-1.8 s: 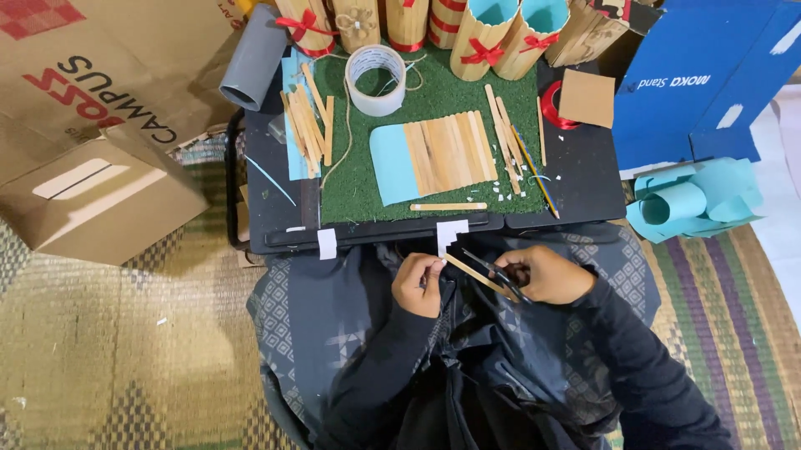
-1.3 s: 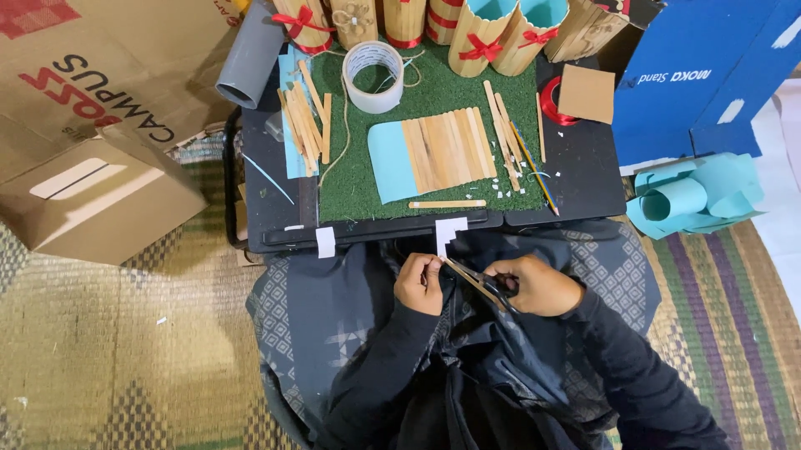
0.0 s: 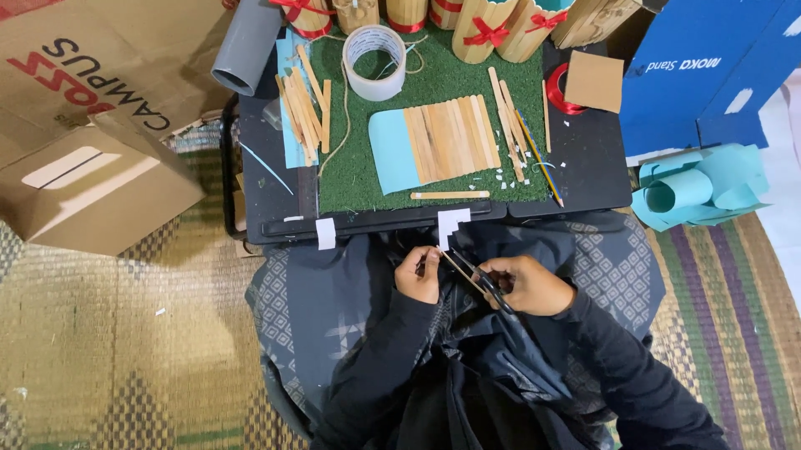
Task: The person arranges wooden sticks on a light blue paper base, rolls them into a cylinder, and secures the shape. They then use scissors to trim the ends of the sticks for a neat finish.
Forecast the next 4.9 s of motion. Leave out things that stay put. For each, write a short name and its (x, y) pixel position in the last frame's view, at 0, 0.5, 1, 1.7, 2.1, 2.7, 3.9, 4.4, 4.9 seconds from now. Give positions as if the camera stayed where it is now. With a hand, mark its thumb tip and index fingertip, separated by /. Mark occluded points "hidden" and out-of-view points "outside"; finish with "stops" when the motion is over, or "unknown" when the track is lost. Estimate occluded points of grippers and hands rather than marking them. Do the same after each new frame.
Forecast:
black-handled scissors: (484, 281) (489, 286) (503, 285) (460, 239) (483, 265) (451, 288) (450, 280) (461, 309) (500, 254)
wooden craft stick: (468, 276) (471, 279) (472, 277) (441, 216) (426, 207) stops
left hand: (433, 250)/(440, 254) (441, 251)/(442, 260) (450, 249)/(439, 249) (442, 249)/(436, 247) (429, 238)/(424, 247) (437, 248)/(435, 248) (440, 248)/(435, 248) (436, 245)/(434, 250) (452, 252)/(446, 247)
right hand: (485, 301)/(474, 280) (487, 306)/(479, 287) (493, 306)/(488, 292) (435, 250)/(446, 235) (468, 280)/(468, 266) (430, 297)/(436, 289) (432, 291)/(438, 288) (446, 329)/(451, 319) (503, 280)/(497, 259)

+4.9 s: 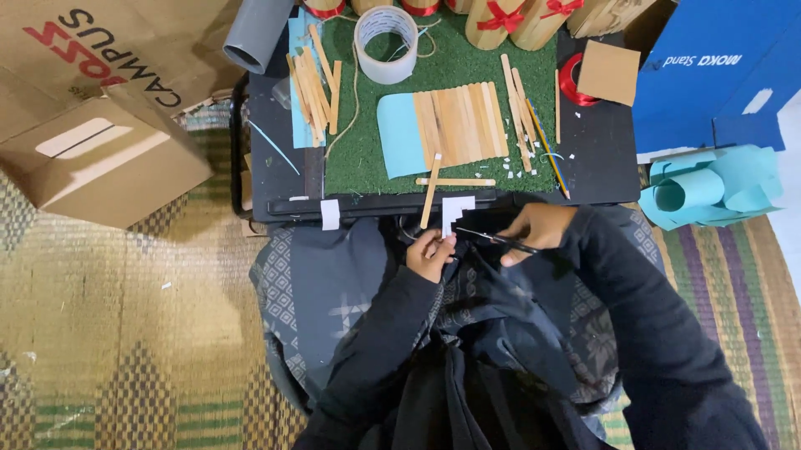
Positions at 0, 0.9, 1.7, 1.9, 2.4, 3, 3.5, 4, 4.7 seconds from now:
black-handled scissors: (503, 241) (494, 236) (498, 238) (510, 248) (486, 242) (466, 215) (429, 207) (425, 212) (521, 225)
wooden craft stick: (431, 191) (431, 191) (431, 191) (431, 191) (431, 191) (431, 191) (435, 184) (436, 186) (405, 164)
left hand: (455, 238)/(449, 234) (457, 239)/(452, 237) (460, 246)/(456, 243) (466, 255)/(460, 250) (465, 254)/(471, 257) (420, 237)/(427, 236) (421, 227)/(425, 224) (417, 230)/(423, 227) (387, 201)/(389, 213)
right hand: (505, 267)/(500, 247) (492, 258)/(484, 240) (498, 262)/(490, 242) (516, 275)/(505, 250) (474, 262)/(475, 236) (450, 228)/(452, 204) (427, 225)/(428, 207) (434, 225)/(428, 199) (501, 248)/(506, 227)

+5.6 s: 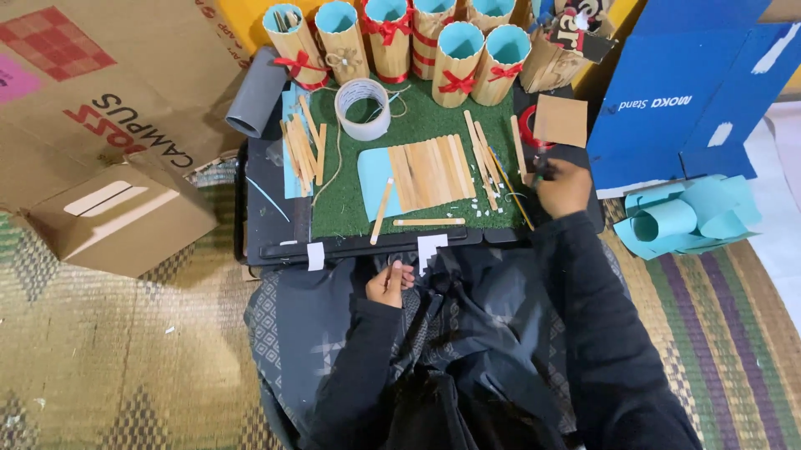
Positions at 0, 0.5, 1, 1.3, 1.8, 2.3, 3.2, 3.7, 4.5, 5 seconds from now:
black-handled scissors: (538, 165) (502, 201) (471, 275) (466, 274) (468, 282) (459, 282) (508, 206) (494, 207) (499, 199) (505, 213)
wooden craft stick: (518, 149) (467, 200) stops
left hand: (397, 262)/(410, 269) (419, 269)/(423, 270) (429, 273)/(431, 274) (432, 274)/(434, 273) (444, 290)/(444, 290) (443, 293)/(447, 296) (435, 285)/(438, 284) (435, 285)/(438, 284) (432, 285)/(438, 284) (426, 277)/(432, 274)
right hand: (535, 181)/(541, 164) (483, 214)/(505, 195) (472, 299)/(474, 288) (464, 296)/(465, 285) (473, 305)/(470, 289) (454, 301)/(456, 278) (493, 217)/(502, 204) (502, 224)/(498, 202) (511, 214)/(503, 196) (484, 226)/(497, 209)

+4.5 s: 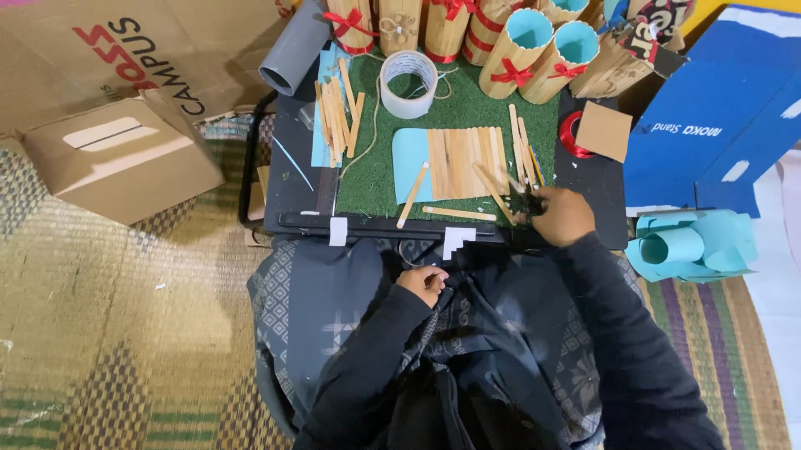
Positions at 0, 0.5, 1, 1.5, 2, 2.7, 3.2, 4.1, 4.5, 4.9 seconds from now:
black-handled scissors: (526, 200) (534, 215) (493, 278) (488, 267) (491, 265) (480, 263) (474, 270) (474, 150) (470, 149) (465, 146)
left hand: (440, 277)/(445, 276) (436, 268)/(442, 266) (448, 264)/(443, 261) (448, 266)/(449, 264) (453, 267)/(451, 264) (464, 282)/(465, 282) stops
right hand: (535, 217)/(530, 197) (511, 225)/(525, 210) (488, 306)/(488, 280) (484, 292)/(480, 271) (493, 289)/(489, 268) (474, 285)/(472, 262) (468, 286)/(469, 262) (481, 167)/(476, 140) (476, 170)/(475, 145) (483, 161)/(476, 145)

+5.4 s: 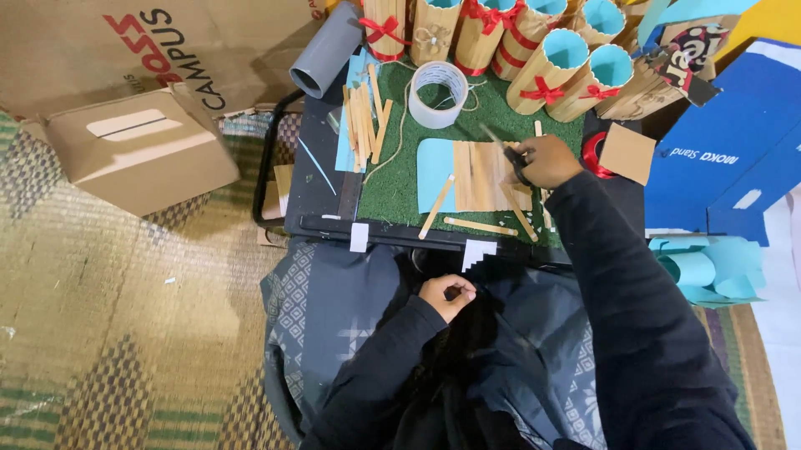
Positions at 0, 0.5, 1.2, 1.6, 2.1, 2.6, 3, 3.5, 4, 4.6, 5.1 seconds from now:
black-handled scissors: (511, 155) (599, 193) (542, 259) (543, 135) (591, 120) (582, 136) (534, 198) (531, 295) (508, 281) (522, 289) (489, 299)
wooden craft stick: (543, 156) (543, 156) (543, 156) (546, 148) (551, 136) (548, 145) (515, 190) (532, 195) stops
left hand: (473, 296)/(471, 291) (469, 287)/(464, 278) (457, 278)/(458, 282) (454, 277)/(456, 280) (457, 268)/(459, 270) (456, 266)/(459, 271) (465, 273)/(464, 273) (461, 275)/(461, 278) (467, 276)/(467, 276) (472, 290)/(479, 288) (475, 293)/(480, 293)
right hand: (509, 177)/(517, 155) (577, 195)/(595, 183) (519, 262)/(533, 247) (542, 158)/(550, 138) (549, 132)/(572, 112) (554, 139)/(559, 125) (511, 201)/(528, 182) (527, 322)/(521, 303) (500, 301)/(495, 289) (524, 315)/(512, 298) (490, 297)/(488, 282)

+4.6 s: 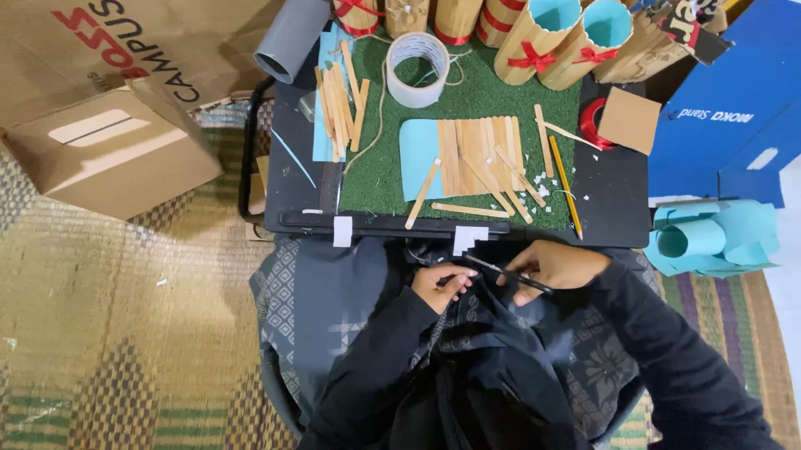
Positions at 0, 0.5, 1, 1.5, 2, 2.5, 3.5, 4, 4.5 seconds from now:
black-handled scissors: (513, 276) (478, 289) (528, 227) (531, 204) (528, 202) (519, 189) (516, 270) (501, 259) (504, 272)
left hand: (464, 277)/(471, 275) (466, 281)/(472, 281) (453, 276)/(461, 274) (456, 276)/(464, 276) (456, 277)/(465, 277) (456, 277)/(464, 276) (464, 258)/(461, 253) (465, 259)/(463, 256) (468, 269)/(465, 267)
right hand: (514, 304)/(504, 286) (479, 287)/(476, 273) (507, 230)/(520, 222) (513, 212)/(524, 199) (513, 210)/(521, 199) (526, 213)/(527, 188) (510, 294)/(511, 279) (496, 283)/(492, 267) (501, 297)/(498, 278)

